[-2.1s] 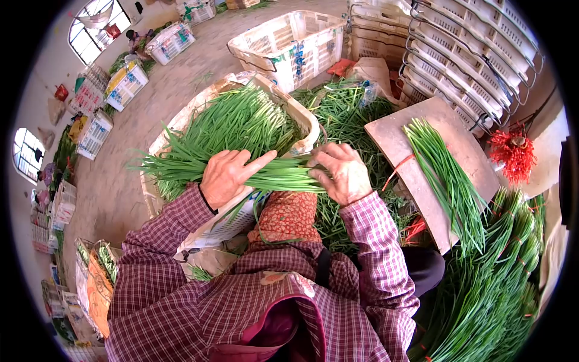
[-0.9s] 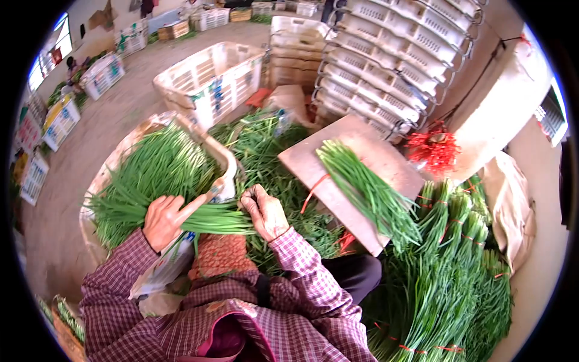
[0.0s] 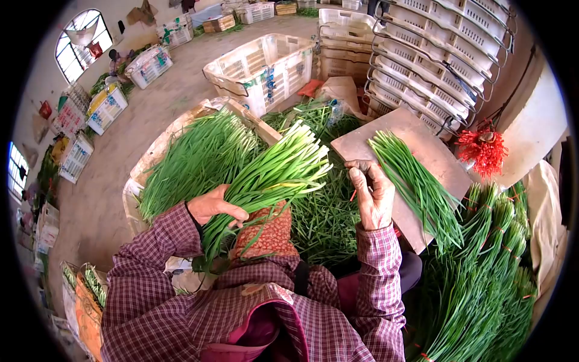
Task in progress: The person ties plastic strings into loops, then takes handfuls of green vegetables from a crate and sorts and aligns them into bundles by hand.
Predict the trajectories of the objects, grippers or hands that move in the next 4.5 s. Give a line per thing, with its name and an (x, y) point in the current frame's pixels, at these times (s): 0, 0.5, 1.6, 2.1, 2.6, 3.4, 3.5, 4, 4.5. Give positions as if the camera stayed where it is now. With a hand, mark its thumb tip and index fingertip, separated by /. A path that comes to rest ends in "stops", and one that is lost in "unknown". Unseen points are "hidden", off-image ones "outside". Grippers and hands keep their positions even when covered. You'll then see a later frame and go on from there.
bunch of green chives: (261, 183) (253, 190) (246, 184) (263, 180) (296, 203) (285, 218) (285, 219) (285, 220) (263, 209)
left hand: (245, 218)/(255, 201) (248, 221)/(258, 203) (236, 218)/(245, 217) (259, 203)/(270, 200) (299, 236)/(299, 222) (297, 186)/(302, 158) (300, 183)/(304, 156) (291, 177)/(297, 159) (233, 133)/(240, 138)
right hand: (353, 172)/(350, 166) (304, 191)/(299, 175) (354, 151)/(357, 150) (313, 138)/(314, 130) (350, 155)/(339, 141) (295, 167)/(294, 151) (297, 166)/(297, 152) (305, 166)/(300, 155) (389, 156)/(383, 159)

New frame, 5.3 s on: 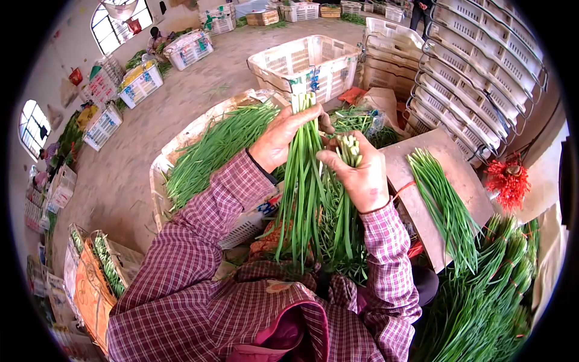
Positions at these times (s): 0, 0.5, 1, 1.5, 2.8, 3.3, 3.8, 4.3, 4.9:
bunch of green chives: (308, 186) (300, 184) (290, 195) (342, 200) (315, 122) (316, 122) (312, 135) (310, 140) (307, 145)
left hand: (315, 107)/(322, 109) (330, 122)/(328, 126) (317, 119)/(313, 126) (348, 134)/(361, 134) (269, 29)/(271, 32) (263, 37)/(266, 34) (243, 44)/(248, 42) (243, 55)/(249, 50) (240, 65)/(251, 57)
right hand: (322, 155)/(337, 142) (342, 157)/(345, 147) (388, 153)/(389, 140) (362, 135)/(360, 134) (407, 205)/(409, 200) (332, 211)/(329, 201) (400, 216)/(403, 215) (375, 195)/(373, 185) (351, 182)/(359, 173)

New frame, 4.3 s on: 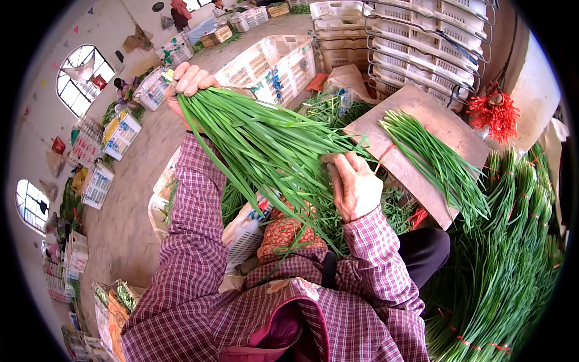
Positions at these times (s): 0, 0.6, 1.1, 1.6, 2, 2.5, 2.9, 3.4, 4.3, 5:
bunch of green chives: (253, 138) (250, 143) (253, 146) (263, 136) (270, 128) (274, 118) (269, 121) (311, 123) (347, 119) (420, 141)
left hand: (169, 88)/(174, 82) (169, 97)/(177, 87) (190, 92)/(197, 85) (208, 69)/(213, 75) (219, 65)/(225, 69) (237, 61)/(245, 66) (218, 57)/(226, 65) (412, 191)/(404, 188) (301, 67)/(316, 67) (220, 188)/(222, 186)
right hand: (334, 168)/(328, 160) (306, 164)/(311, 153) (307, 160)/(311, 155) (366, 160)/(371, 161) (333, 170)/(333, 169) (280, 159)/(291, 175) (299, 211)/(311, 201) (326, 169)/(343, 125) (366, 138)/(376, 111) (418, 150)/(431, 121)

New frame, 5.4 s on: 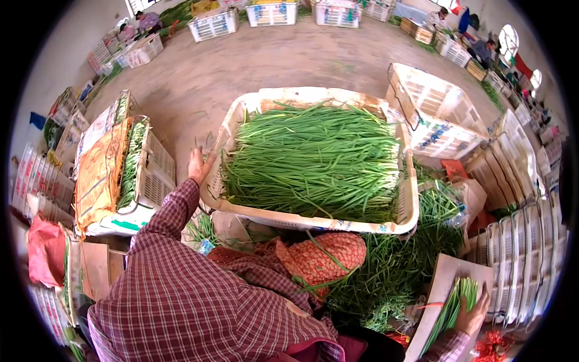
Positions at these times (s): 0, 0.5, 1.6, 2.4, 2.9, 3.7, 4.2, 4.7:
bunch of green chives: hidden hidden (275, 131) (277, 133) (291, 109) (282, 110) (341, 68) (480, 219)
left hand: (214, 154)/(204, 147) (218, 165)/(210, 154) (218, 165)/(210, 154) (218, 163)/(210, 152) (264, 140)/(247, 106) (287, 128)/(287, 102) (318, 173)/(318, 144) (308, 163)/(313, 139)
right hand: (461, 299)/(485, 285) (297, 159)/(298, 135) (266, 149)/(268, 125) (267, 147)/(272, 131) (294, 121)/(303, 104) (266, 118)/(277, 80) (342, 49)/(360, 30) (554, 243)/(557, 219)

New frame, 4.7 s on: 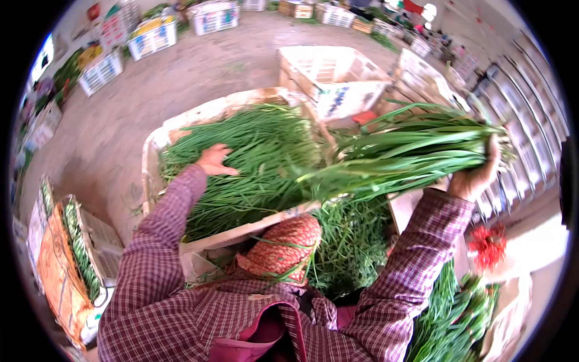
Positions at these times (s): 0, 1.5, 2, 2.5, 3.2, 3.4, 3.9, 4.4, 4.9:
bunch of green chives: (412, 152) (370, 226) (358, 220) (339, 209) (321, 210) (323, 214) (327, 216) stops
left hand: (235, 173)/(230, 149) (349, 285)/(351, 252) (332, 261)/(341, 221) (310, 250)/(324, 227) (289, 248)/(304, 211) (296, 253)/(310, 219) (302, 250)/(311, 225) (306, 257)/(317, 233) (304, 253)/(314, 234)
right hand: (492, 141)/(486, 123) (379, 241)/(387, 218) (384, 233)/(387, 214) (406, 230)/(399, 230) (396, 231)/(409, 220) (385, 224)/(393, 218) (398, 223)/(404, 221) (389, 218)/(397, 216) (411, 224)/(414, 221)

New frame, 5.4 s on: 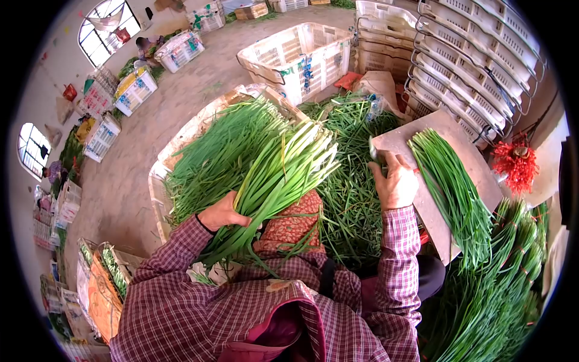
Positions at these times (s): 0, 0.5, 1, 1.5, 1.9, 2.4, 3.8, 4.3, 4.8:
bunch of green chives: (271, 186) (271, 188) (276, 189) (259, 178) (259, 178) (260, 179) (278, 180) (285, 180) (295, 178)
left hand: (253, 223)/(263, 200) (255, 222)/(261, 203) (258, 215)/(262, 186) (244, 199)/(248, 169) (242, 193)/(251, 165) (235, 187)/(256, 166) (258, 178)/(288, 166) (269, 176)/(296, 163) (276, 176)/(304, 159)
right hand: (368, 160)/(377, 154) (379, 165)/(379, 161) (329, 172)/(328, 160) (409, 154)/(412, 154) (368, 159)/(371, 149) (341, 161)/(348, 160) (365, 156)/(357, 161) (356, 179)/(364, 169) (386, 177)/(378, 167)

